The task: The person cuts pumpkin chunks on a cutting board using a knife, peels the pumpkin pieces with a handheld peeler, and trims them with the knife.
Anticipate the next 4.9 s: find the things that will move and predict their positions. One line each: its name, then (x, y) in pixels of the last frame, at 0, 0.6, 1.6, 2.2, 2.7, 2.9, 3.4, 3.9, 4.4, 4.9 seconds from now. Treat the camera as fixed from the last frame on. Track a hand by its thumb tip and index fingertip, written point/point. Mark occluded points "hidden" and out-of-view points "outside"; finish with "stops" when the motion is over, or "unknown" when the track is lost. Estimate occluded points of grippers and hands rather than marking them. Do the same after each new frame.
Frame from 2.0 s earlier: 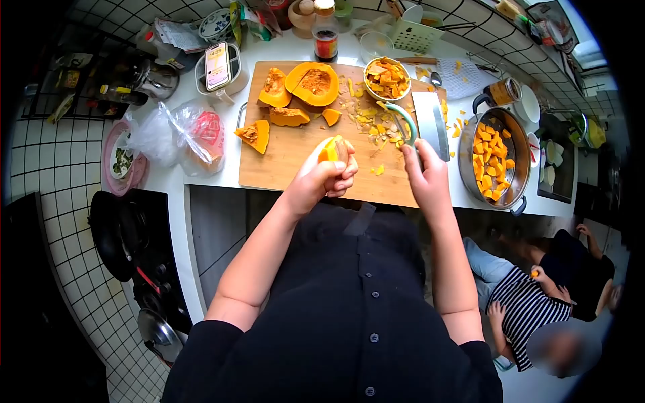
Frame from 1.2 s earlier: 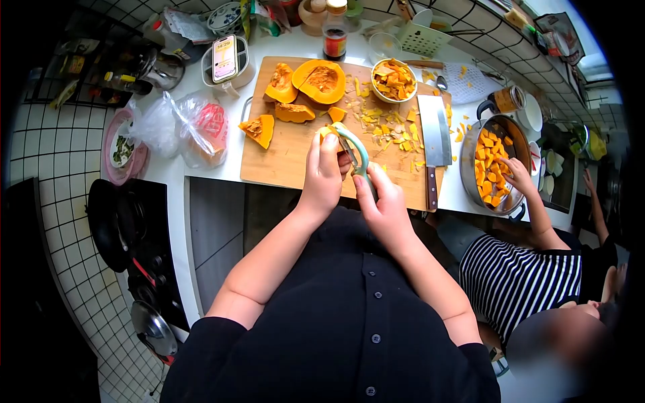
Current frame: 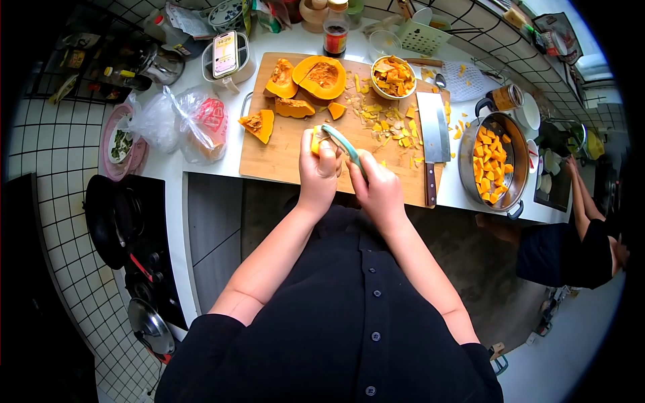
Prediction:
small pumpkin chunk: (319, 142) (335, 138) (338, 142) (336, 139) (335, 132) (331, 132) (334, 138) (333, 135) (354, 159) (357, 157)
mint green peeler: (349, 150) (399, 130) (365, 146) (359, 149) (359, 149) (359, 146) (365, 147) (393, 123) (381, 130) (383, 135)
left hand: (328, 140)/(329, 143) (332, 133)/(336, 142) (332, 122)/(337, 129) (330, 130)/(342, 128) (337, 130)/(344, 129) (338, 134)/(341, 128) (345, 146)/(342, 139) (337, 138)/(336, 132) (365, 171)/(362, 158) (349, 151)/(366, 150)
right hand: (349, 166)/(357, 155) (398, 148)/(401, 144) (365, 167)/(364, 163) (357, 170)/(360, 166) (357, 169)/(365, 169) (359, 167)/(367, 166) (361, 164)/(368, 164) (385, 146)/(387, 151) (366, 155)/(364, 151) (366, 163)/(366, 151)

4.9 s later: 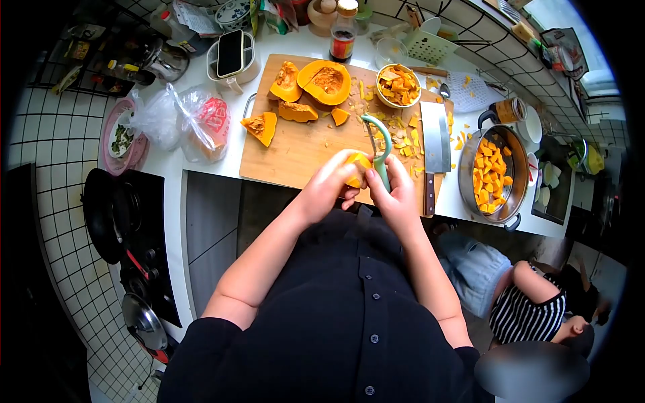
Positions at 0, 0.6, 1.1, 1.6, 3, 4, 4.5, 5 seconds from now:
small pumpkin chunk: (359, 167) (346, 167) (344, 157) (354, 181) (357, 163) (362, 169) (349, 177) (340, 158)
mint green peeler: (386, 146) (382, 153) (360, 167) (414, 142) (378, 145) (384, 153) (362, 163) (364, 176)
left hand: (352, 161)/(368, 161) (338, 161)/(354, 157) (342, 166)/(357, 150) (350, 184)/(362, 166) (364, 180)/(364, 153) (325, 173)/(335, 169) (350, 185)/(360, 172) (337, 166)/(347, 143)
right hand: (368, 173)/(368, 162) (373, 181)/(370, 173) (359, 192)/(361, 184) (411, 163)/(412, 162) (364, 186)/(370, 145) (363, 188)/(369, 159) (356, 197)/(360, 160) (364, 196)/(363, 185)

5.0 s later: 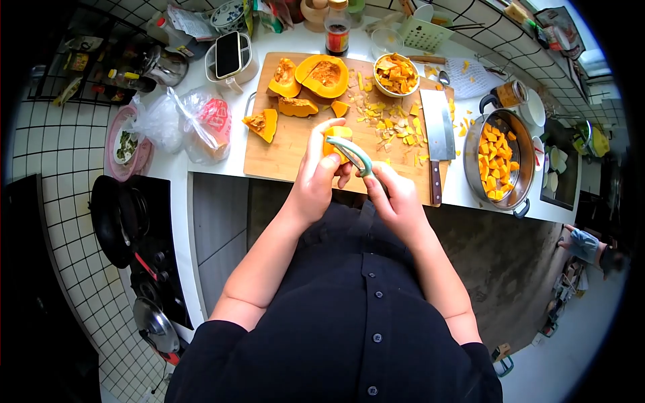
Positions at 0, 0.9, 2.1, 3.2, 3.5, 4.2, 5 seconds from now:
small pumpkin chunk: (338, 144) (337, 136) (331, 130) (352, 155) (347, 139) (350, 146) (326, 148)
mint green peeler: (364, 161) (350, 144) (346, 132) (411, 101) (379, 110) (376, 110) (351, 144)
left hand: (334, 152)/(344, 129) (324, 140)/(337, 127) (323, 128)/(335, 122) (337, 138)/(350, 135) (339, 125)/(354, 131) (345, 144)/(353, 140) (336, 154)/(334, 137)
right hand: (364, 181)/(363, 171) (352, 164)/(361, 161) (344, 149)/(362, 151) (401, 112)/(394, 127) (369, 125)/(365, 139) (361, 135)/(360, 138) (359, 162)/(369, 160)

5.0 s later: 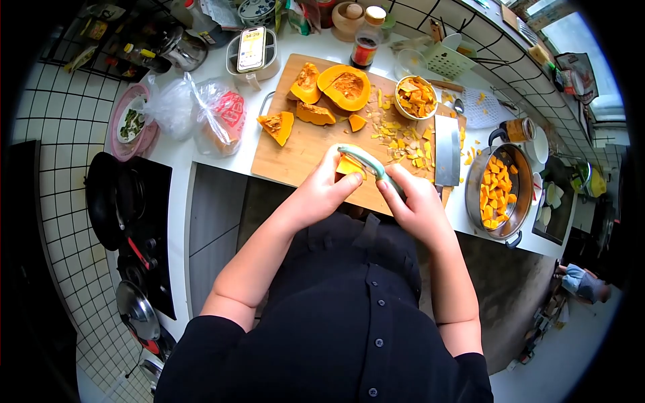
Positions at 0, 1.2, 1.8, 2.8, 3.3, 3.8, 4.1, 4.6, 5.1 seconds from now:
small pumpkin chunk: (350, 165) (354, 148) (356, 150) (364, 163) (365, 163) (368, 158) (369, 162) (373, 160) (362, 155)
mint green peeler: (375, 166) (376, 144) (376, 145) (384, 157) (419, 147) (389, 177) (388, 175) (390, 168) (438, 124)
left hand: (359, 173)/(358, 156) (362, 152)/(361, 133) (358, 152)/(361, 138) (367, 167)/(372, 154) (353, 157)/(369, 156) (348, 151)/(372, 150) (354, 154)/(373, 156) (361, 152)/(376, 152) (350, 151)/(368, 145)
right hand: (381, 185)/(389, 184) (377, 167)/(389, 159) (380, 161)/(392, 157) (390, 169)/(401, 168) (409, 168)/(411, 171) (384, 196)/(394, 197) (381, 199)/(391, 197) (384, 186)/(398, 184) (430, 146)/(434, 149)

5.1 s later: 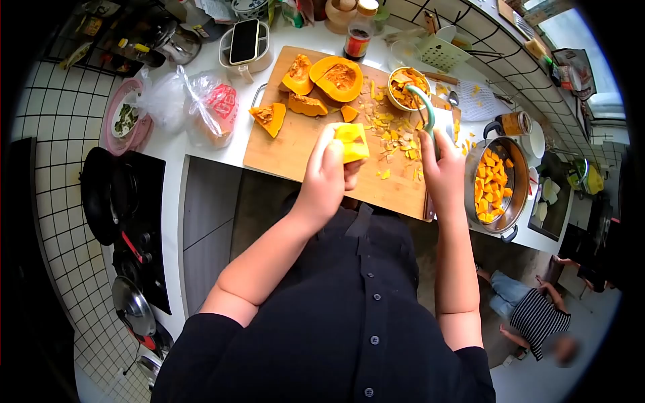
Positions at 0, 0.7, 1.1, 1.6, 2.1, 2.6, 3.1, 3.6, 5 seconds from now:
small pumpkin chunk: (351, 142) (362, 138) (364, 147) (361, 150) (367, 149) (364, 147) (360, 140) (356, 143) (361, 145)
mint green peeler: (429, 113) (385, 150) (383, 151) (386, 157) (391, 153) (390, 147) (389, 137) (408, 143) (452, 113)
left hand: (337, 138)/(357, 133) (354, 137)/(366, 131) (365, 149)/(371, 147) (367, 157)/(371, 146) (377, 164)/(378, 148) (374, 161)/(376, 146) (363, 157)/(368, 147) (346, 137)/(358, 157) (354, 139)/(361, 154)
right hand: (422, 135)/(425, 138) (387, 170)/(396, 170) (383, 172)/(396, 170) (387, 178)/(399, 174) (385, 174)/(399, 171) (380, 167)/(394, 167) (380, 161)/(386, 160) (398, 172)/(407, 170) (440, 144)/(440, 145)

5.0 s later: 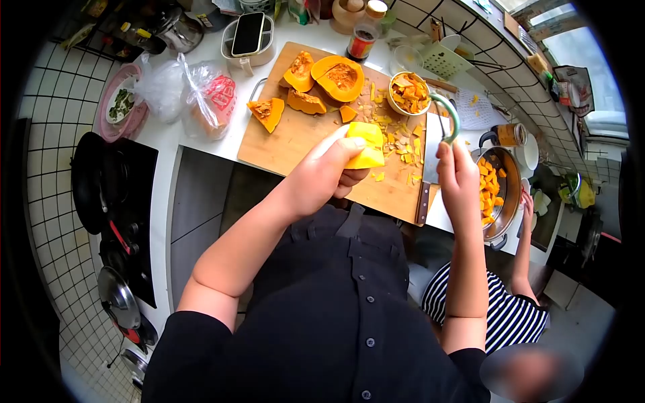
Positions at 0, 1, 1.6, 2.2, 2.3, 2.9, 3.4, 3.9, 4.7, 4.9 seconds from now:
small pumpkin chunk: (365, 145) (362, 140) (351, 144) (340, 147) (339, 151) stops
mint green peeler: (453, 120) (390, 140) (422, 125) (404, 171) stops
cleaver with dark wooden handle: (433, 149) (433, 149) (433, 149) (438, 147) (437, 148) (454, 160) (351, 143) (345, 142) (342, 139) (341, 137)
left hand: (360, 138)/(366, 154) (357, 135)/(372, 142) (339, 135)/(352, 143) (341, 154)/(336, 138) (339, 159)/(335, 142) (326, 162)/(324, 145) (319, 162)/(316, 147) (318, 161)/(314, 150) (333, 160)/(329, 147) (332, 159)/(329, 147)
right hand: (441, 149)/(439, 150) (383, 159)/(400, 161) (421, 149)/(421, 155) (422, 185)/(435, 181) (419, 193)/(432, 188) (442, 198)/(438, 210) (359, 193)/(352, 212) (354, 189)/(347, 208) (346, 187)/(344, 205) (343, 184)/(342, 204)

